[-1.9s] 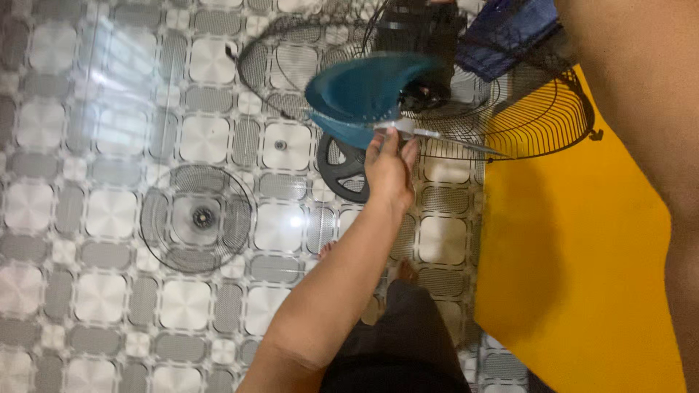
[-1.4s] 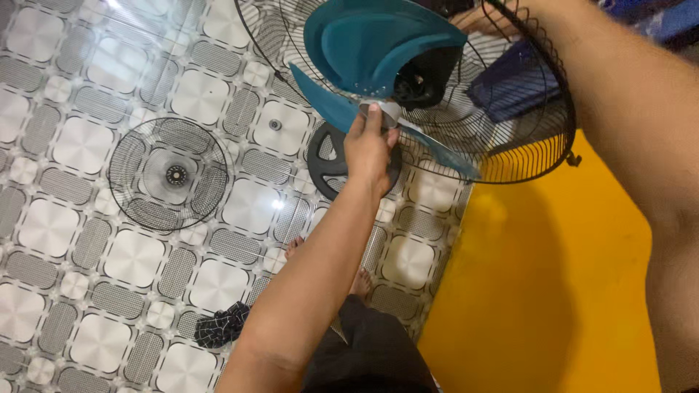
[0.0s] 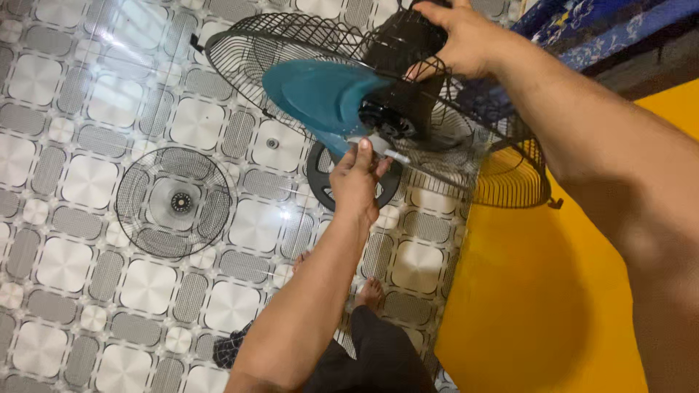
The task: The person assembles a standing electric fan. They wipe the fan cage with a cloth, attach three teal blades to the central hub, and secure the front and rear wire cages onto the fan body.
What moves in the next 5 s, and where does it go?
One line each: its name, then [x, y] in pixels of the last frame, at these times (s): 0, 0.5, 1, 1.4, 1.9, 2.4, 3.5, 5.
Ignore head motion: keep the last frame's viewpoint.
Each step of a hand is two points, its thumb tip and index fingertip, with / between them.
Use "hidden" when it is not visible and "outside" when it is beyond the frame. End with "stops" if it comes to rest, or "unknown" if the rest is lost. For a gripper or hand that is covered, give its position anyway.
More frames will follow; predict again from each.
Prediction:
black standing fan with rear wire cage: [395, 104] [387, 116] [384, 126] [392, 116] [400, 115] [396, 106] [458, 112] [426, 95]
teal three-blade propeller: [369, 140] [377, 161] [383, 164] [384, 162] [377, 160] [398, 156] [466, 156] [390, 143]
left hand: [362, 139]/[371, 145] [369, 168]/[367, 164] [369, 178]/[372, 169] [371, 173]/[363, 166] [329, 192]/[309, 186] [306, 87]/[306, 53] [391, 176]/[426, 110] [267, 98]/[215, 31]
right hand: [415, 82]/[419, 9] [413, 106]/[408, 28] [409, 117]/[403, 39] [415, 101]/[418, 12] [434, 229]/[447, 202] [407, 167]/[418, 157] [462, 162]/[489, 149] [387, 155]/[421, 137]

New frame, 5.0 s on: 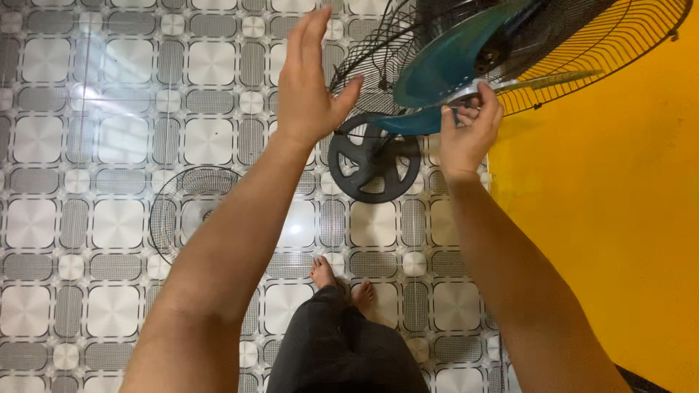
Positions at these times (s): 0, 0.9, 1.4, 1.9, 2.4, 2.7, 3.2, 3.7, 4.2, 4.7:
black standing fan with rear wire cage: [486, 38] [472, 143] stops
teal three-blade propeller: [475, 87] [469, 158] stops
small grey blade cap nut: [289, 149] [289, 149] [289, 149] [289, 149] [289, 149] [289, 149] [307, 169] [264, 157] [264, 190] [368, 246]
left hand: [357, 73]/[323, 12] [334, 94]/[316, 59] [297, 212]/[263, 181] [285, 215]/[255, 190] [284, 205]/[260, 182] [288, 197]/[264, 173] [284, 200]/[265, 175] [263, 183]/[247, 165] [275, 191]/[275, 182] [353, 234]/[356, 229]
right hand: [445, 112]/[481, 83] [412, 158]/[458, 129] [340, 221]/[361, 188] [308, 205]/[317, 173] [307, 194]/[315, 167] [307, 185]/[313, 159] [318, 182]/[315, 170] [273, 171]/[272, 150] [277, 203]/[269, 169] [367, 242]/[374, 220]

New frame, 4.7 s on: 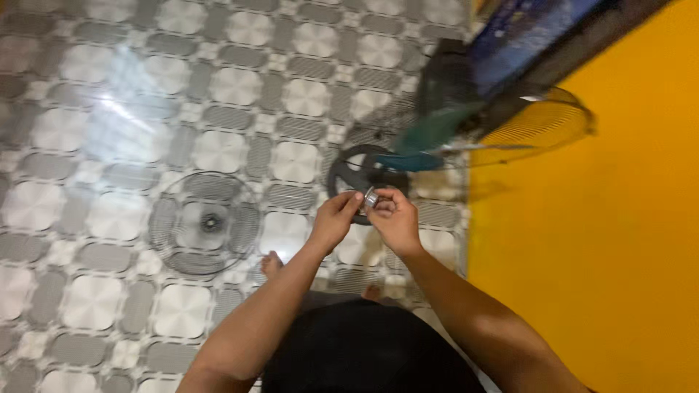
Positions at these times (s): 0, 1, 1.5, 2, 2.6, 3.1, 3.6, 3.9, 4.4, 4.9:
teal three-blade propeller: [448, 145] [423, 138] [422, 138] [422, 136] [424, 135] [422, 136] [422, 136] [423, 131] stops
small grey blade cap nut: [371, 199] [432, 155] [431, 152] [432, 149] [430, 149] [427, 151] [429, 149] [430, 144] stops
left hand: [359, 197]/[361, 200] [381, 137]/[379, 122] [379, 139]/[380, 131] [377, 139]/[377, 133] [377, 138]/[377, 134] [375, 139]/[376, 134] [374, 138]/[374, 135] [373, 132]/[371, 129] [372, 127]/[369, 119] [372, 129]/[368, 121]
right hand: [368, 211]/[376, 195] [422, 154]/[428, 154] [426, 153]/[431, 152] [422, 151]/[419, 155] [423, 155]/[432, 151] [430, 154]/[425, 158] [415, 164]/[416, 158] [414, 159]/[415, 151] [419, 155]/[427, 139] [426, 139]/[420, 147]

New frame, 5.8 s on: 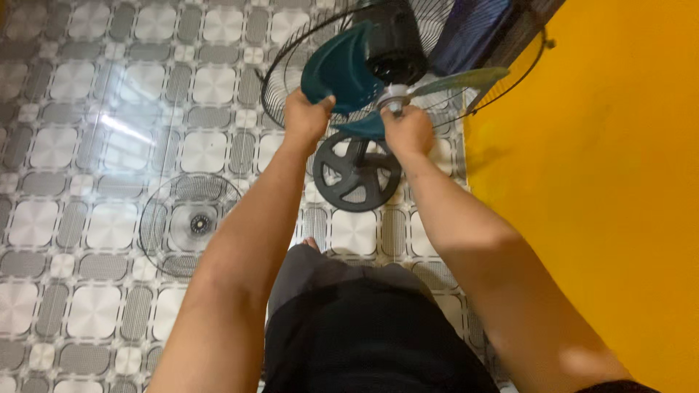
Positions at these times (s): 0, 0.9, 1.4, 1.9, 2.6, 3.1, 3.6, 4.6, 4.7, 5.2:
black standing fan with rear wire cage: [395, 60] [395, 60] [395, 60] [392, 82] [388, 74] [381, 74] [339, 146] stops
teal three-blade propeller: [389, 95] [388, 97] [380, 119] stops
small grey blade cap nut: [394, 107] [394, 108] [379, 123] stops
left hand: [333, 98]/[329, 92] [334, 102]/[329, 96] [293, 138]/[268, 127] [266, 111]/[278, 109] [259, 88]/[279, 85] [250, 80]/[256, 94] [287, 167]/[254, 157] [199, 313]/[160, 294] [198, 312]/[159, 292] [200, 313]/[167, 295]
right hand: [383, 109]/[396, 120] [386, 111]/[398, 119] [451, 125]/[452, 126] [524, 81]/[500, 81] [519, 91]/[497, 84] [517, 108]/[495, 114] [468, 142]/[463, 145] [253, 274]/[249, 244] [252, 273]/[248, 245] [260, 266]/[254, 247]

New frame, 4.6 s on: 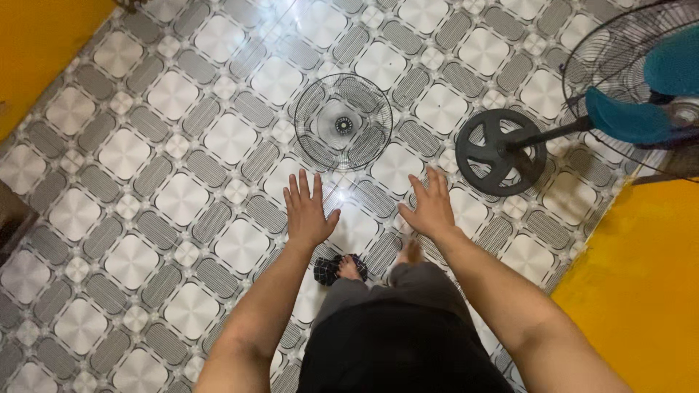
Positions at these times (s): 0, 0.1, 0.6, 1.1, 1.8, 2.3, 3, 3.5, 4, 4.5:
round front wire cage: [343, 123] [343, 123] [343, 123] [343, 123] [337, 135] [337, 151] [364, 46] [400, 86] [478, 250] [522, 222]
left hand: [338, 213]/[315, 175] [336, 210]/[313, 173] [336, 212]/[315, 178] [351, 202]/[339, 175] [359, 202]/[352, 185] [317, 183]/[310, 188] [216, 159]/[244, 183] [239, 129]/[260, 124] [631, 348]/[605, 241] [371, 161]/[358, 193]
right hand: [401, 206]/[412, 175] [399, 204]/[408, 175] [403, 199]/[405, 176] [392, 202]/[396, 180] [379, 186]/[379, 185] [389, 173]/[384, 176] [539, 88]/[497, 81] [668, 122]/[622, 146] [641, 256]/outside outside

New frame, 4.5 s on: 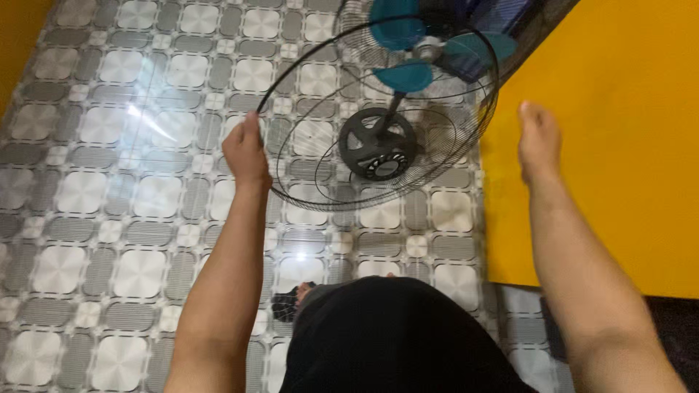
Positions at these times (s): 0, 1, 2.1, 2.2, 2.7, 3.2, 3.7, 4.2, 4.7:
round front wire cage: [380, 131] [414, 96] [405, 98] [405, 98] [404, 101] [405, 92] [406, 82] [407, 75] [405, 68]
left hand: [249, 112]/[255, 142] [287, 95]/[296, 88] [292, 103]/[306, 102] [294, 104]/[307, 102] [295, 106]/[308, 102] [290, 96]/[309, 96] [287, 87]/[305, 91] stops
right hand: [524, 104]/[523, 105] [539, 99]/[523, 86] [512, 120]/[503, 109] [514, 121]/[502, 110] [512, 122]/[502, 111] [505, 107]/[498, 102] [513, 113]/[497, 104] [518, 106]/[500, 93] [522, 82]/[513, 69]

